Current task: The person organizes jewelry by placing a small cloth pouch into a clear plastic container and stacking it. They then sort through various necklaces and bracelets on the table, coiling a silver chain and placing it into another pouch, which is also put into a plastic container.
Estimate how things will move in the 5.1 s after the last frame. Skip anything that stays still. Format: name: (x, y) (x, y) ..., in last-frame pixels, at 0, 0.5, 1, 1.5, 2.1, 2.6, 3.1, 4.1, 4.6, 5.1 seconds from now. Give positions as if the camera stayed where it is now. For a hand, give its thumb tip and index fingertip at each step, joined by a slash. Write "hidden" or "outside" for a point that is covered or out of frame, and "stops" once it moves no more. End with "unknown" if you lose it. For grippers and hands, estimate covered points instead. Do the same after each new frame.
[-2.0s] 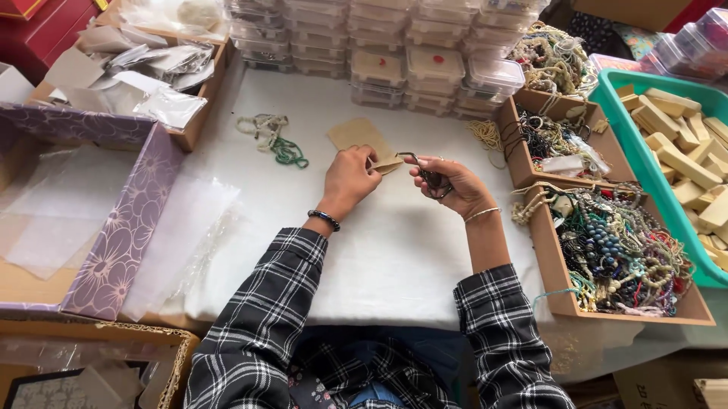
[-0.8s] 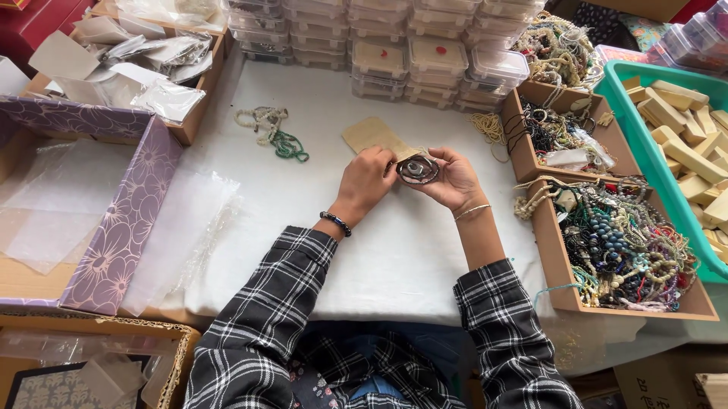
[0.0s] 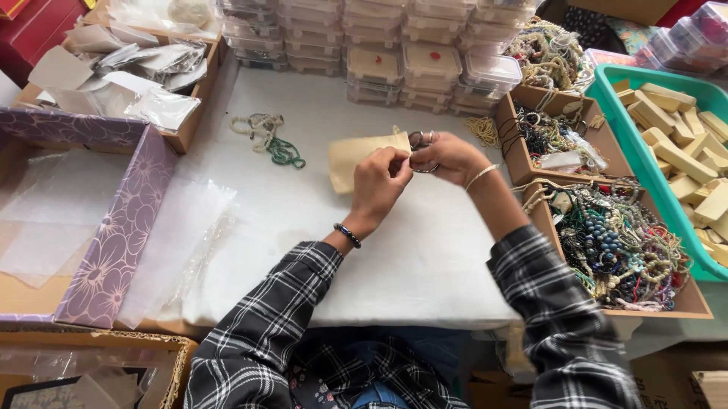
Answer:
beige cloth pouch: (362, 159) (372, 152) (380, 145) (375, 183) (377, 177) (402, 162) (397, 179) (395, 174) (395, 176) (391, 167)
dark coiled bead necklace: (422, 150) (404, 147) hidden hidden hidden hidden hidden hidden hidden hidden
left hand: (408, 161)/(405, 159) (397, 161)/(364, 133) (399, 158)/(366, 121) (372, 158)/(395, 121) (323, 127)/(386, 117) (383, 152)/(396, 161) (384, 156)/(402, 158) (391, 159)/(396, 158) (379, 148)/(391, 155) (382, 161)/(388, 149)
right hand: (413, 154)/(407, 144) (392, 158)/(384, 151) (391, 124)/(376, 111) (395, 171)/(385, 148) (403, 155)/(397, 148) (424, 147)/(423, 133) (422, 165)/(417, 162) (416, 160)/(410, 157) (415, 168)/(409, 160) (410, 166)/(406, 149)

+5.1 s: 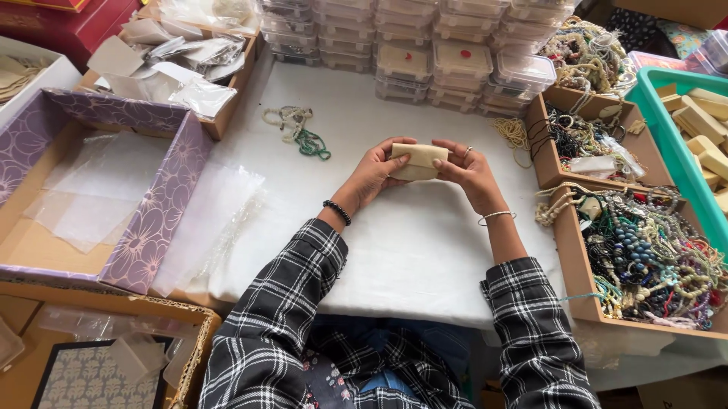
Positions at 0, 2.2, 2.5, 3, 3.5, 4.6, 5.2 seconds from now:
beige cloth pouch: (417, 161) (417, 165) (425, 153) (449, 137) (444, 137) (471, 124) (422, 163)
clear plastic container with red sticker: hidden hidden (350, 218) (398, 158) (423, 168) (410, 164) (396, 162)
right hand: (437, 161)/(433, 143) (433, 168)/(435, 153) (440, 158)/(442, 147) (460, 147)/(463, 139) (460, 145)/(462, 137) (489, 139)/(484, 125) (444, 161)/(435, 150)

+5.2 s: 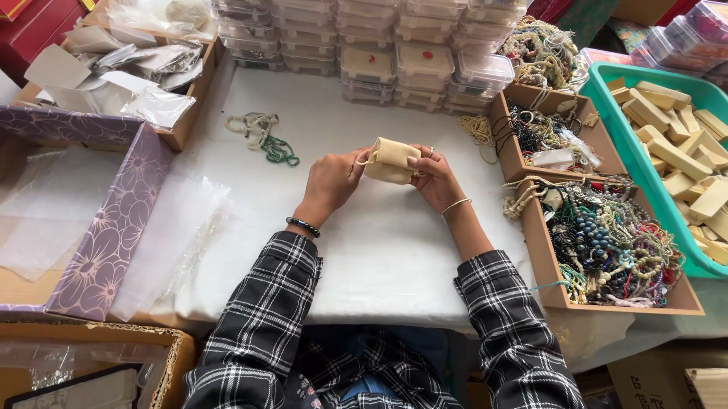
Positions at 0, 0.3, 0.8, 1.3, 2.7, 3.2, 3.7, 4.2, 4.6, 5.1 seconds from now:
beige cloth pouch: (391, 161) (391, 184) (411, 167) (385, 182) (366, 196) (369, 195) stops
clear plastic container with red sticker: (366, 162) (359, 162) (368, 174) (373, 182) (367, 179) (371, 179) (373, 180) (372, 177) (374, 180) (371, 185)
left hand: (368, 151)/(372, 146) (354, 139)/(358, 141) (357, 164)/(348, 122) (367, 166)/(350, 118) (360, 166)/(351, 135) (356, 185)/(356, 147) (357, 185)/(357, 148) (359, 180)/(361, 146) (361, 179)/(363, 153) (350, 137)/(362, 163)
right hand: (412, 159)/(403, 149) (409, 174)/(403, 166) (428, 164)/(424, 152) (398, 172)/(398, 170) (402, 192)/(385, 191) (410, 190)/(394, 191) (399, 186)/(393, 180) (394, 181)/(389, 176) (396, 185)/(389, 175) (398, 174)/(398, 167)

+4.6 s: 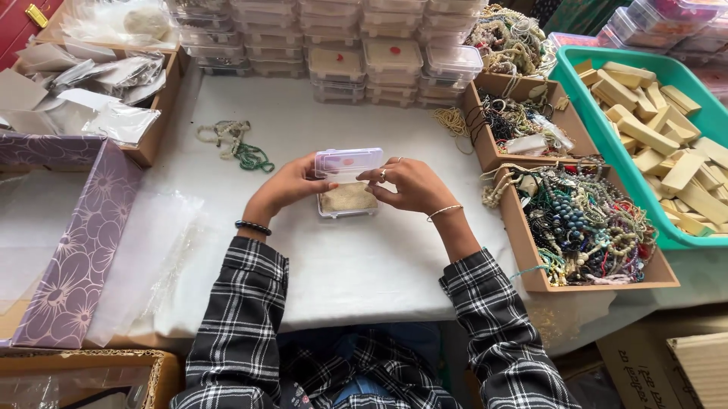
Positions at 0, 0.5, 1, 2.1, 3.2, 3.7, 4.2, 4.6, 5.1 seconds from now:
beige cloth pouch: (347, 198) (347, 198) (351, 197) (331, 153) hidden hidden hidden hidden hidden
clear plastic container with red sticker: (347, 185) (344, 190) (351, 195) (332, 150) hidden hidden hidden hidden hidden
green bead necklace with silver-grey chain: (251, 157) (251, 157) (251, 157) (251, 157) (323, 181) (326, 170) (317, 159) (304, 167) (282, 164)
off-white bead necklace: (225, 134) (225, 134) (225, 134) (225, 134) (341, 173) (391, 161) (355, 187) stops
bunch of yellow bead strands: (450, 119) (450, 119) (450, 119) (450, 119) (450, 119) (445, 122) (377, 156) (408, 124) (397, 143)
left hand: (334, 185)/(335, 158) (319, 144)/(334, 169) (336, 231)/(340, 196) (314, 175)/(319, 146) (298, 149)/(297, 137) (319, 170)/(320, 163) (319, 169)/(312, 159) (298, 135)/(294, 136) (227, 125)/(238, 120)
right hand: (368, 189)/(362, 180) (369, 178)/(369, 171) (368, 222)/(358, 187) (347, 172)/(342, 141) (362, 168)/(346, 157) (433, 133)/(437, 128) (384, 150)/(377, 144) (427, 120)/(425, 92) (416, 149)/(409, 121)

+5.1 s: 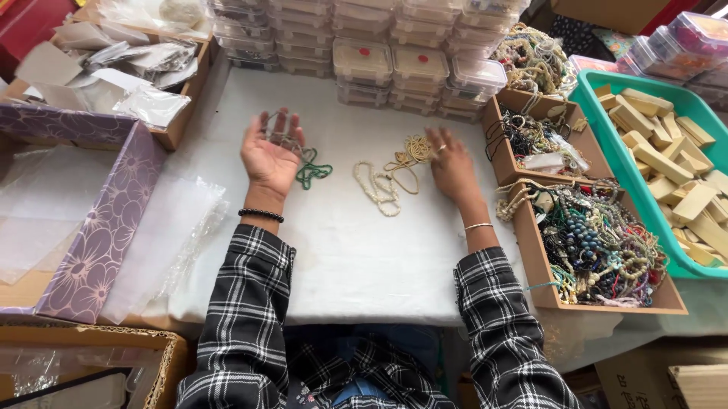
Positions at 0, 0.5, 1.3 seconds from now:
green bead necklace with silver-grey chain: (301, 161) (318, 165) (324, 168)
bunch of yellow bead strands: (417, 149) (454, 137) (386, 135)
left hand: (254, 119)/(265, 115) (319, 131)/(322, 141) (324, 135)/(328, 147)
right hand: (435, 157)/(431, 128) (467, 131)/(466, 125) (410, 147)/(405, 119)

